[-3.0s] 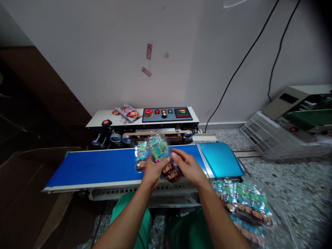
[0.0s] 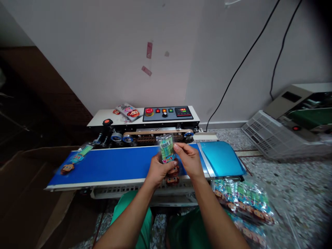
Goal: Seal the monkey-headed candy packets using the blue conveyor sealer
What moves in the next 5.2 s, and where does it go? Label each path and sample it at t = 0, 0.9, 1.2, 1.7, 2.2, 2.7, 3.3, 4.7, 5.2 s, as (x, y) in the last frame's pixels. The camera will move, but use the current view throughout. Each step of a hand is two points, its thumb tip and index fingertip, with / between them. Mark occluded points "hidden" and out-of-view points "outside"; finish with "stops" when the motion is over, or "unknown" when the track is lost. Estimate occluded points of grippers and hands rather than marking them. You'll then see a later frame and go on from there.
bunch of monkey candy packets: (168, 156) (171, 157) (170, 157) (170, 158) (172, 168) (172, 162) (170, 162) (164, 158) hidden
monkey candy packet: (168, 153) (98, 158) (98, 158) hidden hidden hidden hidden hidden hidden
monkey candy packet: hidden (177, 147) (207, 145) (190, 147) (154, 153) (154, 153) (154, 153) hidden hidden
monkey candy packet: hidden hidden hidden hidden (183, 146) (205, 147) (198, 148) (90, 158) hidden
monkey candy packet: hidden hidden hidden hidden hidden hidden hidden (187, 147) (178, 153)
left hand: (178, 161)/(173, 154) (181, 163)/(177, 154) (180, 163)/(175, 156) (180, 162)/(174, 155) (182, 165)/(175, 156) (180, 162)/(175, 156) (178, 163)/(172, 157) (171, 153)/(174, 150) (176, 160)/(180, 158)
right hand: (176, 147)/(172, 145) (183, 145)/(179, 141) (215, 140)/(212, 137) (197, 139)/(196, 139) (197, 138)/(194, 136) (211, 138)/(208, 135) (202, 138)/(204, 137) (199, 145)/(195, 144) (187, 150)/(184, 146)

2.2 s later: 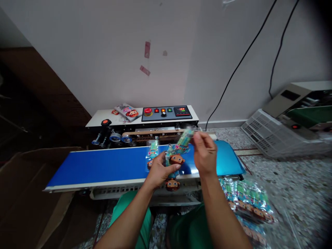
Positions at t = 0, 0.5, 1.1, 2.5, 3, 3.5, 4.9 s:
bunch of monkey candy packets: (171, 168) (171, 162) (169, 162) (163, 158) hidden hidden hidden
monkey candy packet: (182, 145) (204, 146) (197, 147) (87, 159) hidden hidden hidden
monkey candy packet: hidden hidden hidden (186, 147) (177, 153) (173, 153) (185, 152)
monkey candy packet: hidden hidden hidden hidden (165, 161) (164, 161) (172, 159)
left hand: (180, 165)/(174, 156) (179, 162)/(174, 156) (177, 162)/(171, 156) (169, 153)/(173, 149) (175, 160)/(179, 157) (173, 157)/(176, 153) (170, 158)/(172, 155)
right hand: (196, 137)/(192, 135) (210, 137)/(206, 134) (201, 137)/(203, 136) (197, 145)/(194, 143) (185, 149)/(183, 145) (174, 157)/(172, 150) (189, 137)/(188, 135)

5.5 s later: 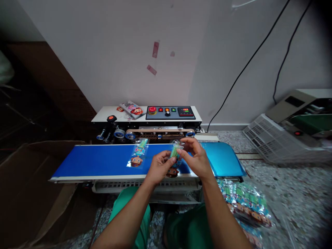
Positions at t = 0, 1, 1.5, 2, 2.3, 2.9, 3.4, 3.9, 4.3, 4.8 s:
monkey candy packet: (174, 158) (175, 162) (176, 162) (177, 166) (177, 166) (167, 159) (169, 157) (207, 151) (191, 147) (152, 154)
left hand: (177, 158)/(177, 156) (178, 161)/(179, 159) (178, 159)/(178, 158) (180, 159)/(181, 157) (180, 158)/(181, 160) (165, 147)/(165, 147) (165, 146)/(166, 140) (161, 146)/(165, 139) (165, 148)/(168, 143) (157, 165)/(158, 168)
right hand: (179, 151)/(181, 141) (181, 152)/(178, 147) (183, 150)/(178, 144) (182, 149)/(183, 140) (179, 150)/(178, 150) (172, 155)/(171, 157) (175, 152)/(173, 153) (212, 143)/(209, 146) (198, 140)/(197, 140) (203, 143)/(200, 143)

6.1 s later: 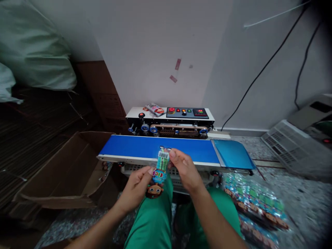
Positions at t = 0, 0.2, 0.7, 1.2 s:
monkey candy packet: (160, 173) (167, 190) (174, 224) (177, 230)
left hand: (155, 171)/(160, 176) (161, 188)/(164, 199) (175, 243)/(177, 245) outside
right hand: (169, 153)/(164, 153) (172, 163)/(172, 160) (188, 199)/(181, 190) (186, 228)/(180, 210)

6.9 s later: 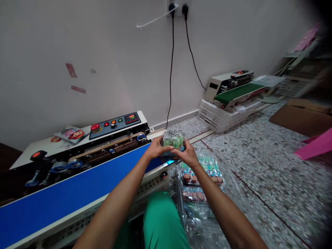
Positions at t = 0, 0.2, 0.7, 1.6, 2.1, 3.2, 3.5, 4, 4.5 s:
bunch of monkey candy packets: (173, 143) (174, 142) (169, 144) (116, 157) (110, 155) (112, 158) (112, 159) stops
monkey candy packet: hidden hidden hidden hidden hidden (153, 145) (141, 149) (106, 164) (42, 193)
monkey candy packet: hidden hidden hidden hidden hidden hidden hidden (127, 146) (151, 145)
left hand: (176, 148)/(174, 138) (173, 146)/(171, 137) (164, 159)/(165, 146) (120, 165)/(122, 157) (117, 160)/(116, 151) (116, 163)/(114, 158) stops
right hand: (173, 150)/(177, 140) (173, 148)/(179, 138) (166, 151)/(170, 143) (129, 146)/(129, 143) (122, 140)/(120, 137) (160, 137)/(161, 138) (147, 138)/(149, 139) (137, 139)/(137, 138) (156, 137)/(158, 139)

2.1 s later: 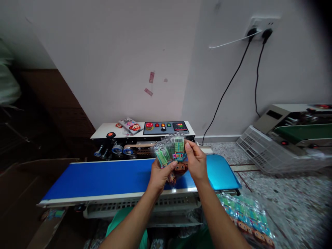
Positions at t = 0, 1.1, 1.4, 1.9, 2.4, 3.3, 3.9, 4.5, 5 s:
bunch of monkey candy packets: (170, 156) (168, 158) (167, 159) (165, 160) (166, 161) (167, 161) (167, 162) (169, 161) (172, 161)
monkey candy packet: hidden (202, 159) (188, 159) (160, 162) (119, 166) hidden hidden hidden hidden
monkey candy packet: hidden hidden hidden (190, 154) (197, 159) (135, 166) (135, 166) hidden hidden
monkey candy packet: hidden hidden hidden hidden hidden (185, 157) (189, 160) (147, 166) (147, 166)
left hand: (176, 162)/(172, 153) (172, 164)/(168, 159) (172, 165)/(168, 159) (173, 164)/(169, 158) (173, 165)/(169, 159) (173, 164)/(168, 156) (173, 164)/(168, 159) (173, 164)/(170, 156) (174, 164)/(171, 159)
right hand: (188, 146)/(183, 141) (209, 153)/(208, 155) (195, 150)/(194, 151) (201, 149)/(197, 148) (204, 152)/(203, 154) (194, 150)/(191, 148) (194, 150)/(194, 150) (183, 155)/(180, 154) (186, 154)/(188, 152)

